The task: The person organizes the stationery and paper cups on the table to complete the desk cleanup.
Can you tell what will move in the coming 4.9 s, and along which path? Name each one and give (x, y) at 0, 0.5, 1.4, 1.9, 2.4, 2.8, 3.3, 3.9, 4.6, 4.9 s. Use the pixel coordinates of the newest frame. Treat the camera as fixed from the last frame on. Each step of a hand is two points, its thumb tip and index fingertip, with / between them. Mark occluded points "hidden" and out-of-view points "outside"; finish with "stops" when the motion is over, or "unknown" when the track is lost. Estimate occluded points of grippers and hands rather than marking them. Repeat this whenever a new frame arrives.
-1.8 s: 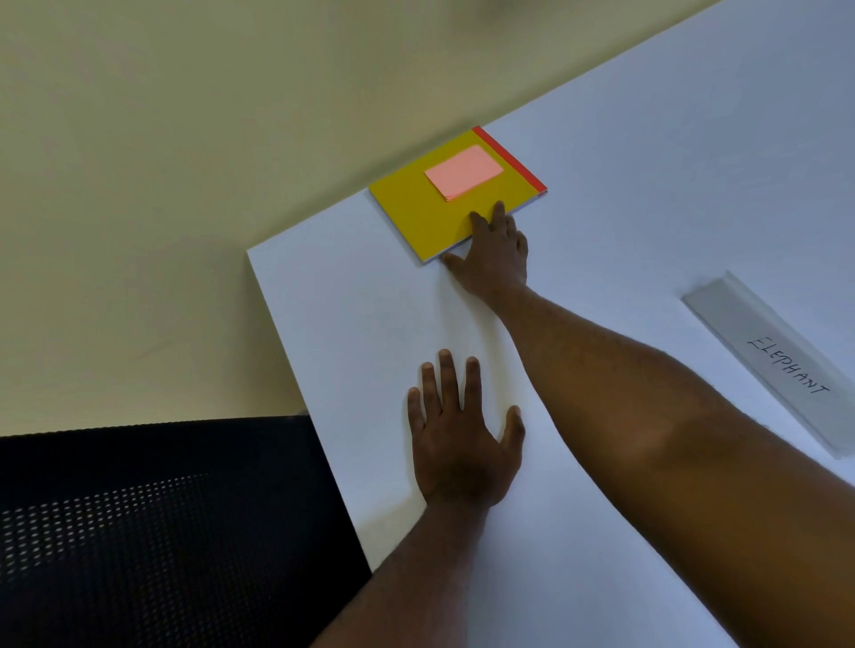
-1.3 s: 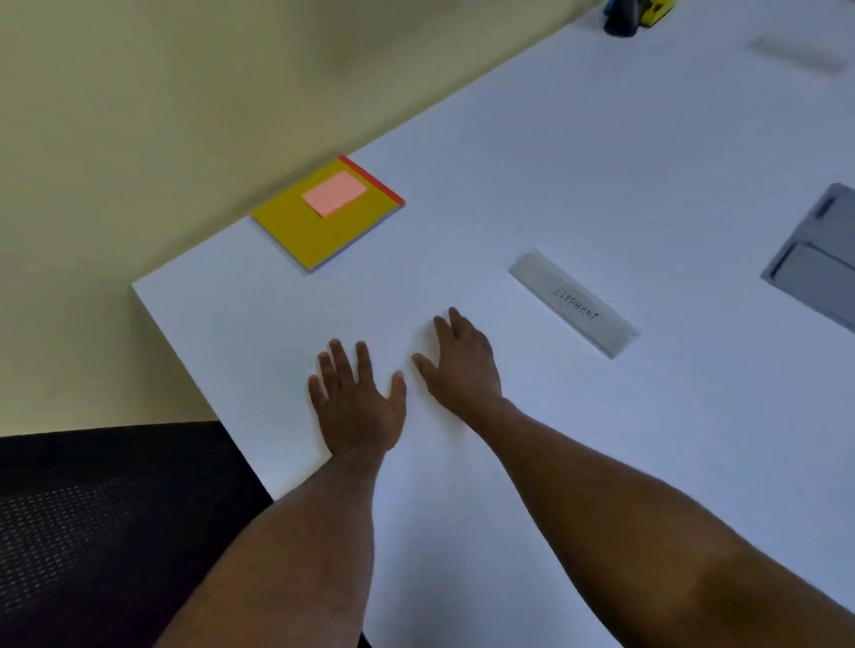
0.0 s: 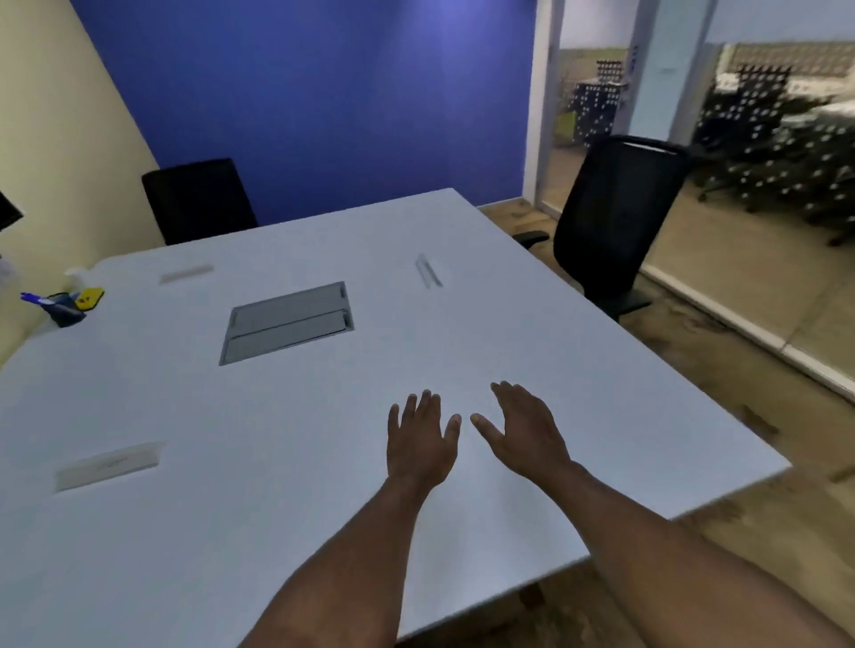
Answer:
left hand: (453, 415)/(433, 391) (781, 401)/(750, 370) outside outside (794, 161)/(768, 159) (727, 143)/(710, 143) (649, 124)/(635, 128) (548, 126)/(534, 128) (455, 132)/(443, 136) (421, 136)/(411, 141)
right hand: (477, 412)/(496, 379) (822, 416)/outside outside outside (812, 158)/(811, 148) (747, 136)/(744, 130) (666, 115)/(661, 110) (559, 119)/(553, 116) (460, 123)/(452, 122) (426, 130)/(417, 130)

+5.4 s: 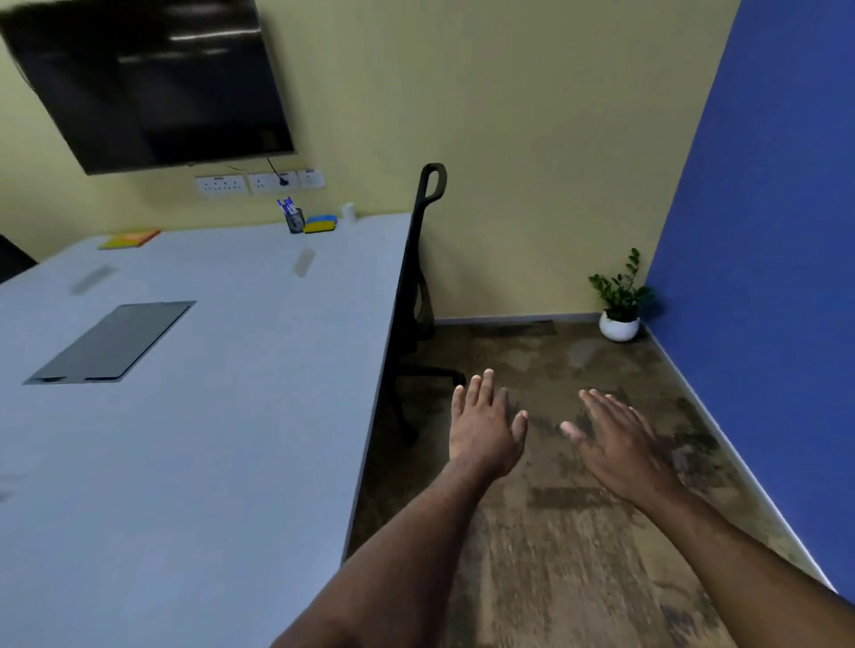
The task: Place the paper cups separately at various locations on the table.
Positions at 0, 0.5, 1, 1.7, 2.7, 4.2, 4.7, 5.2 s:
left hand: (523, 412)/(500, 387) (515, 283)/(492, 276) (502, 212)/(485, 210) (471, 137)/(457, 135) (385, 159)/(370, 162) (352, 210)/(330, 212) (345, 209)/(326, 211) (350, 215)/(330, 214)
right hand: (569, 427)/(584, 393) (551, 272)/(548, 260) (514, 210)/(516, 207) (482, 146)/(480, 142) (402, 160)/(393, 156) (344, 203)/(341, 207) stops

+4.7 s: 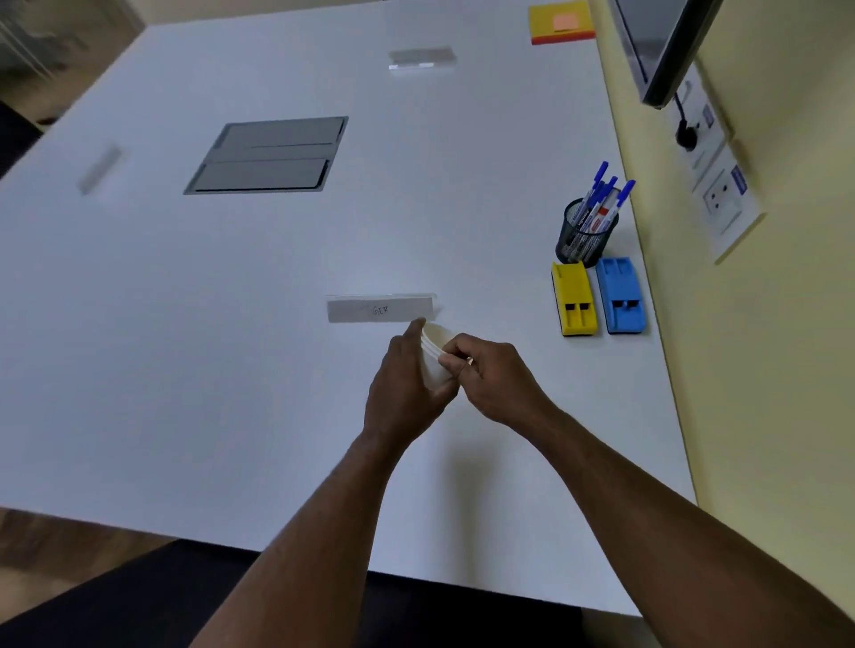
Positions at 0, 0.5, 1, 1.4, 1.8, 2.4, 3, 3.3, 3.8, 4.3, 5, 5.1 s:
white paper cup: (440, 342) (425, 356) (444, 316) (473, 278) (476, 293) (467, 290) (467, 290) hidden hidden hidden hidden hidden
white paper cup: hidden hidden (392, 360) (366, 358) (360, 355) (307, 323) outside hidden hidden outside outside outside
white paper cup: (433, 366) (417, 373) (386, 378) (361, 377) (357, 375) (301, 351) outside hidden hidden outside outside outside
left hand: (463, 373)/(420, 318) (437, 391)/(406, 336) (411, 388)/(364, 336) (388, 384)/(332, 338) (382, 382)/(324, 337) (338, 348)/(263, 303) outside unknown
right hand: (448, 355)/(447, 365) (437, 355)/(434, 364) (471, 302)/(467, 308) (481, 292)/(485, 299) (486, 304)/(486, 306) (411, 310)/(407, 299) outside unknown

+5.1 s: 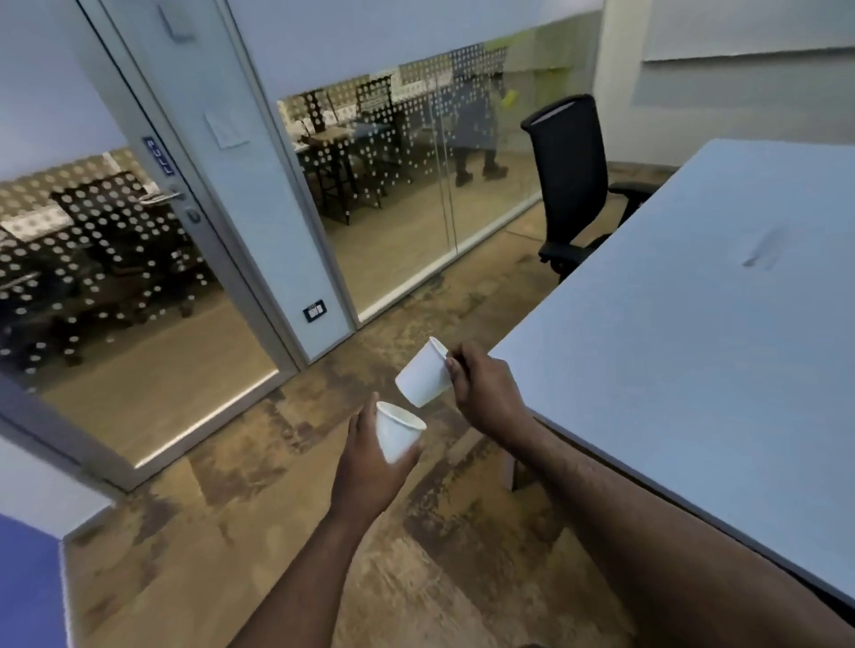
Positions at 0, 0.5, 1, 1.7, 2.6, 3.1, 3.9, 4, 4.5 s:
white paper cup: (425, 373) (456, 268) (493, 238) (630, 255) (768, 273) (756, 281) stops
white paper cup: (397, 432) (414, 296) (447, 229) (536, 200) (647, 208) (649, 202) (522, 173) (500, 173) (467, 165)
left hand: (424, 440)/(377, 390) (428, 298)/(407, 274) (453, 235)/(445, 214) (542, 206)/(552, 182) (648, 213)/(658, 198) (648, 207)/(659, 191) (520, 181)/(524, 167) (501, 180)/(505, 169) (467, 172)/(471, 161)
right hand: (446, 361)/(447, 364) (467, 263)/(469, 258) (490, 232)/(496, 228) (620, 243)/(627, 244) (748, 261)/(747, 266) (727, 240)/(743, 239) (515, 172)/(517, 176) (495, 171)/(498, 174) (464, 161)/(472, 157)

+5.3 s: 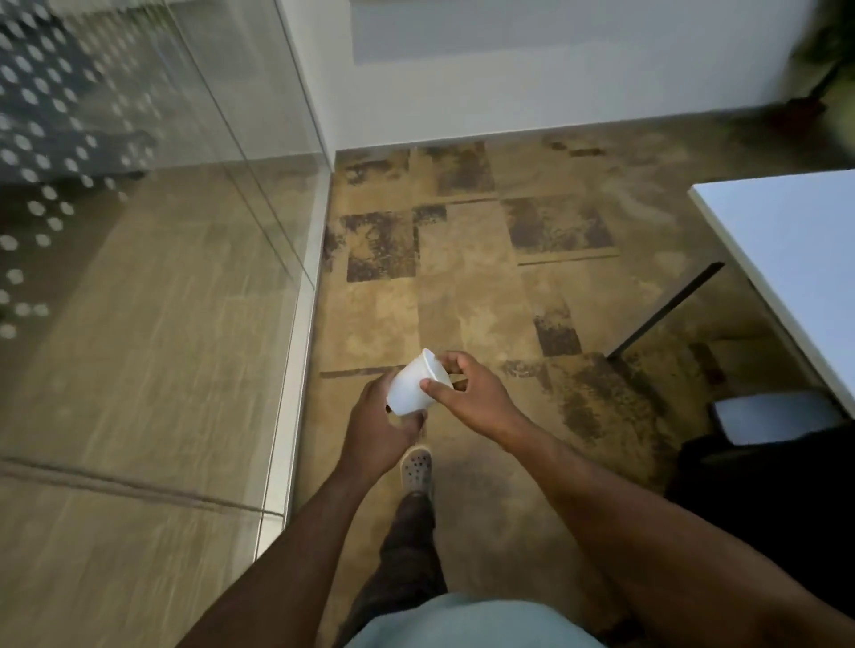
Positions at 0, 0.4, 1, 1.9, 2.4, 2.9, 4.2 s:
white paper cup: (417, 383) (472, 211) (592, 90) (843, 23) outside outside outside
left hand: (428, 400)/(412, 360) (472, 229)/(471, 199) (585, 103)/(597, 82) (816, 44)/(842, 32) outside outside outside
right hand: (425, 365)/(438, 343) (481, 199)/(501, 193) (602, 79)/(614, 88) (846, 16)/outside outside outside outside

